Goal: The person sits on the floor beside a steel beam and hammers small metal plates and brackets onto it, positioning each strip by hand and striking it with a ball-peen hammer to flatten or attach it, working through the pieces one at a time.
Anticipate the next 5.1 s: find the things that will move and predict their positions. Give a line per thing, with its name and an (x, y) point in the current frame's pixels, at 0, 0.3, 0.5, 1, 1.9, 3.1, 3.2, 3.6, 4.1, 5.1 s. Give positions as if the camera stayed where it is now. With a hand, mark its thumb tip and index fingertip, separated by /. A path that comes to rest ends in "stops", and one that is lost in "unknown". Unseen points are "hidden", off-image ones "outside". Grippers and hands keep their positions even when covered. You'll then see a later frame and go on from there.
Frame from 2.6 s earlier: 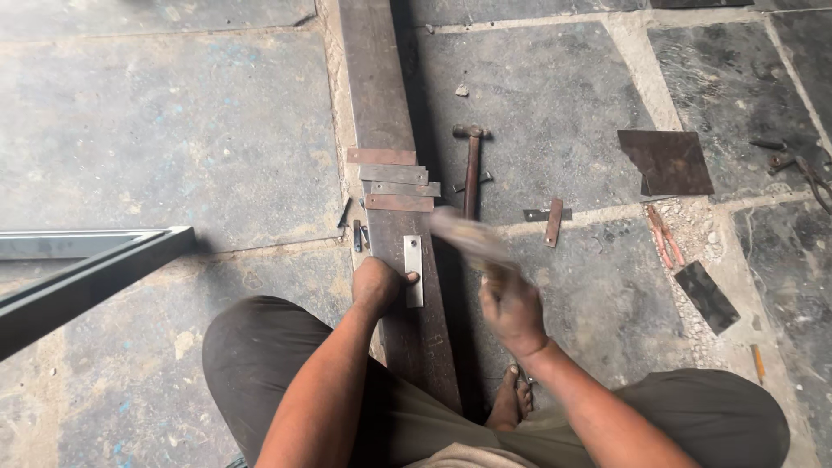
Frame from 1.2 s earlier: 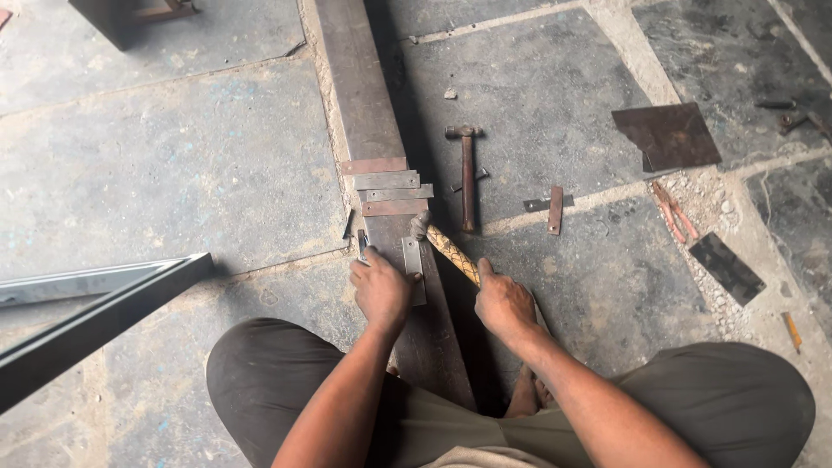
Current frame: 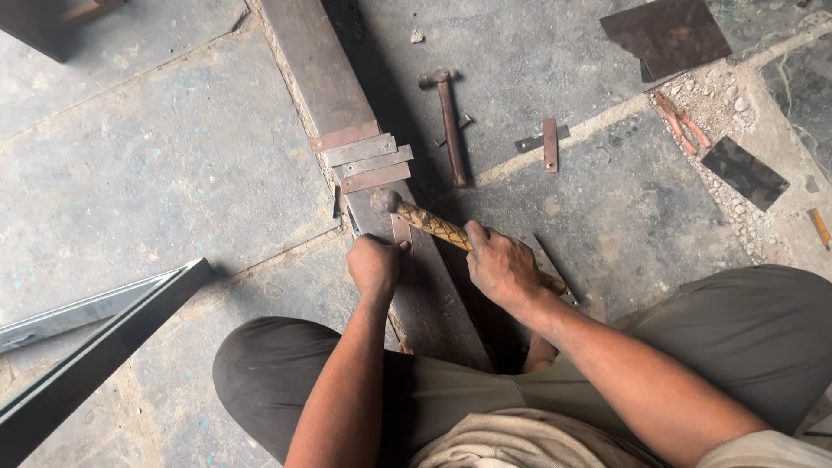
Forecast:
ball-peen hammer with yellow handle: (455, 235) (455, 230) (463, 233) (485, 189) (507, 239) (494, 267) (499, 267) (499, 254) (457, 233) (513, 252)
metal strip with hole, one rusty side: (403, 247) (403, 243) (401, 243) (416, 243) (431, 235) (415, 239) (416, 239) (419, 250) (403, 238) (375, 226)
left hand: (406, 245)/(382, 251) (405, 245)/(381, 250) (406, 241)/(383, 244) (401, 240)/(398, 208) (422, 240)/(409, 233) (409, 248)/(398, 215) (406, 248)/(399, 217) (406, 247)/(394, 208) (413, 253)/(340, 228) (405, 213)/(341, 222)
right hand: (474, 251)/(477, 238) (476, 246)/(476, 232) (484, 247)/(482, 227) (475, 226)/(492, 230) (505, 255)/(512, 252) (494, 276)/(494, 249) (503, 274)/(497, 244) (498, 263)/(500, 247) (447, 241)/(471, 254) (544, 150)/(576, 140)

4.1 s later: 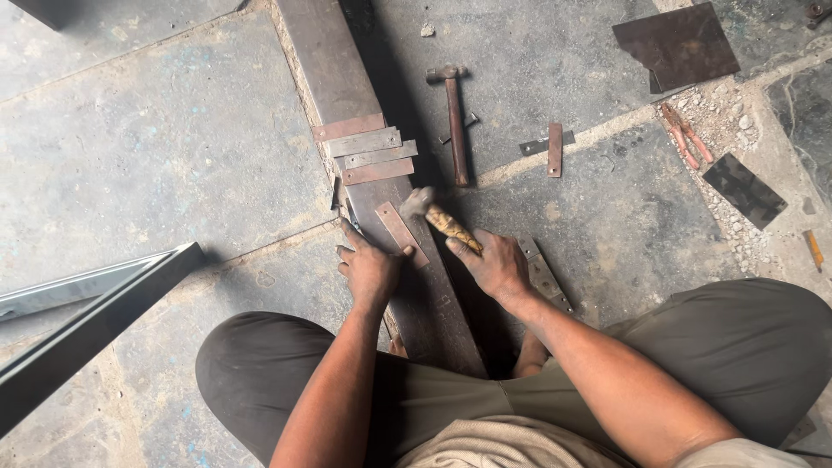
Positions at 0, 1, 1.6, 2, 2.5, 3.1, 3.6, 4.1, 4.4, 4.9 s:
ball-peen hammer with yellow handle: (458, 233) (513, 255) (513, 255) (513, 255) (513, 255) (484, 230) (476, 230) (484, 277) (446, 222) (450, 215)
metal strip with hole, one rusty side: (402, 234) (372, 223) (368, 200) (329, 222) stops
reddish metal strip with hole: (554, 149) (561, 148) (480, 135) (436, 215) (411, 249) (417, 244) (420, 252) (420, 254) (419, 251) (404, 249)
left hand: (412, 250)/(339, 221) (406, 209)/(340, 214) (386, 191)/(340, 186) (424, 213)/(420, 215) (403, 250)/(383, 253) (424, 252)/(389, 261) (423, 259)/(392, 269) (422, 263)/(396, 272) (424, 259)/(392, 271) (410, 253)/(382, 267)
right hand: (447, 241)/(470, 255) (549, 155)/(581, 147) (494, 130)/(501, 126) (456, 177)/(466, 167) (506, 239)/(528, 233) (468, 225)/(474, 208) (459, 240)/(462, 238) (465, 264)/(464, 250) (467, 250)/(474, 230) (473, 249)/(478, 227)

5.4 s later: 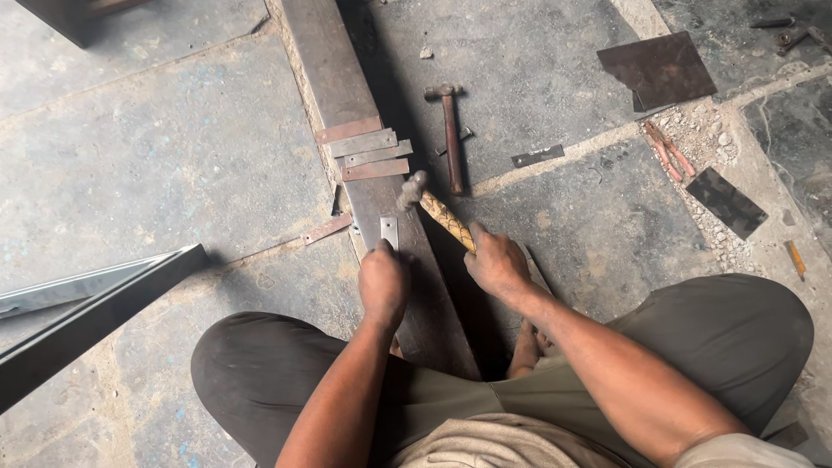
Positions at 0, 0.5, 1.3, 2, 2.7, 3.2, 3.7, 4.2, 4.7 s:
ball-peen hammer with yellow handle: (455, 227) (444, 243) (449, 235) (490, 233) (490, 256) (490, 276) (477, 288) (488, 267) (472, 256)
reddish metal strip with hole: (391, 247) (393, 258) (394, 241) (418, 236) (417, 241) (405, 247) stops
left hand: (403, 254)/(389, 255) (392, 259)/(344, 264) (395, 243)/(344, 255) (408, 232)/(390, 203) (412, 236)/(398, 209) (403, 243)/(397, 207) (404, 246)/(398, 207) (402, 247)/(392, 194) (408, 276)/(377, 198)
right hand: (470, 252)/(474, 233) (461, 253)/(454, 234) (463, 250)/(463, 238) (488, 248)/(502, 253) (492, 276)/(502, 277) (488, 287)/(487, 266) (483, 291)/(483, 286) (485, 276)/(487, 254) (471, 264)/(475, 252)

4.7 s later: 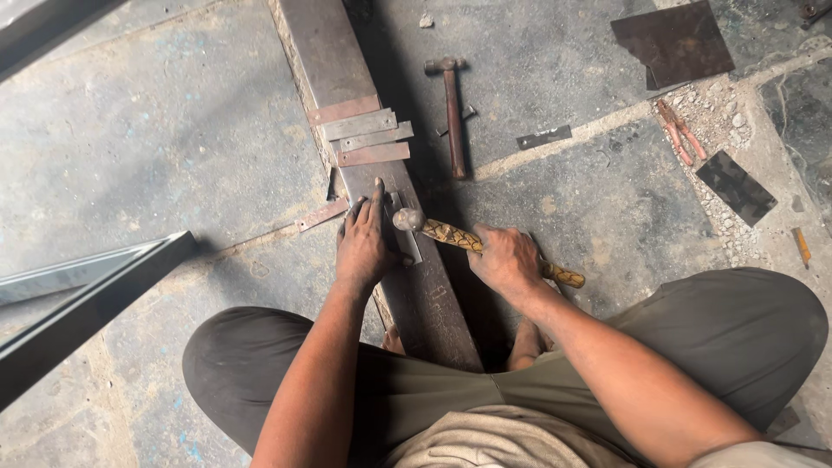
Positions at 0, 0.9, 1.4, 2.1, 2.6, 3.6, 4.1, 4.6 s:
ball-peen hammer with yellow handle: (473, 243) (454, 223) (456, 214) (482, 255) (506, 279) stops
reddish metal strip with hole: (407, 231) (393, 224) (383, 215) (395, 197) (407, 184) (403, 175) (390, 152) (389, 151)
grey metal strip with hole: (543, 137) (543, 137) (543, 137) (543, 137) (543, 137) (536, 144) (518, 131) (402, 231)
left hand: (407, 264)/(374, 183) (407, 240)/(354, 230) (401, 234)/(381, 236) (404, 218)/(373, 198) (424, 204)/(404, 193) (414, 187)/(390, 161) (399, 166)/(360, 139) (400, 220)/(396, 223)
right hand: (472, 252)/(477, 239) (473, 250)/(475, 245) (460, 236)/(472, 227) (458, 228)/(466, 243) (492, 190)/(509, 177) (512, 158)/(506, 154) (542, 125)/(535, 109) (425, 182)/(435, 165)

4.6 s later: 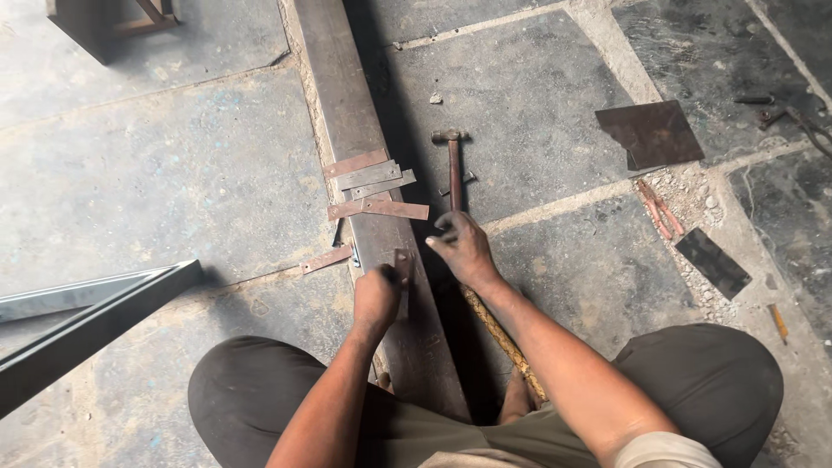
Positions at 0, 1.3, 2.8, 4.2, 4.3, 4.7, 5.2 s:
ball-peen hammer with yellow handle: (498, 338) (598, 274) (449, 262) (469, 279) (449, 278) (447, 284) (456, 271)
left hand: (401, 271)/(397, 274) (411, 284)/(380, 287) (394, 280)/(367, 266) (405, 287)/(382, 292) (404, 289)/(376, 296) (401, 289)/(371, 293) (400, 275)/(374, 278)
right hand: (427, 239)/(437, 224) (499, 257)/(512, 245) (474, 286)/(474, 261) (468, 289)/(475, 275) (462, 294)/(468, 281) (464, 297)/(466, 282) (471, 290)/(475, 279)

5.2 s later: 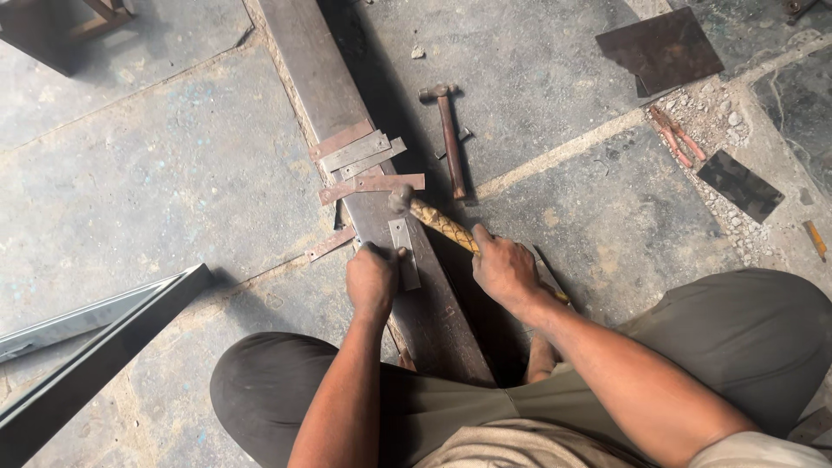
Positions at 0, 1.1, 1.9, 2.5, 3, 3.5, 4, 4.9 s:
ball-peen hammer with yellow handle: (462, 235) (507, 276) (486, 281) (492, 263) (472, 252) (462, 253) (496, 244) (479, 243)
grey metal strip with hole: (404, 254) (432, 253) (412, 248) (413, 250) (412, 253) (411, 256) (411, 240) (394, 233)
left hand: (403, 249)/(377, 256) (405, 241)/(405, 236) (401, 254)/(394, 222) (409, 255)/(374, 210) (404, 267)/(345, 227) (406, 272)/(343, 229) (425, 251)/(396, 224) (398, 234)/(368, 249)
right hand: (478, 253)/(481, 242) (510, 282)/(517, 287) (489, 287)/(497, 279) (485, 278)/(500, 267) (460, 259)/(491, 266) (433, 253)/(466, 259) (479, 217)/(491, 254) (469, 250)/(492, 273)

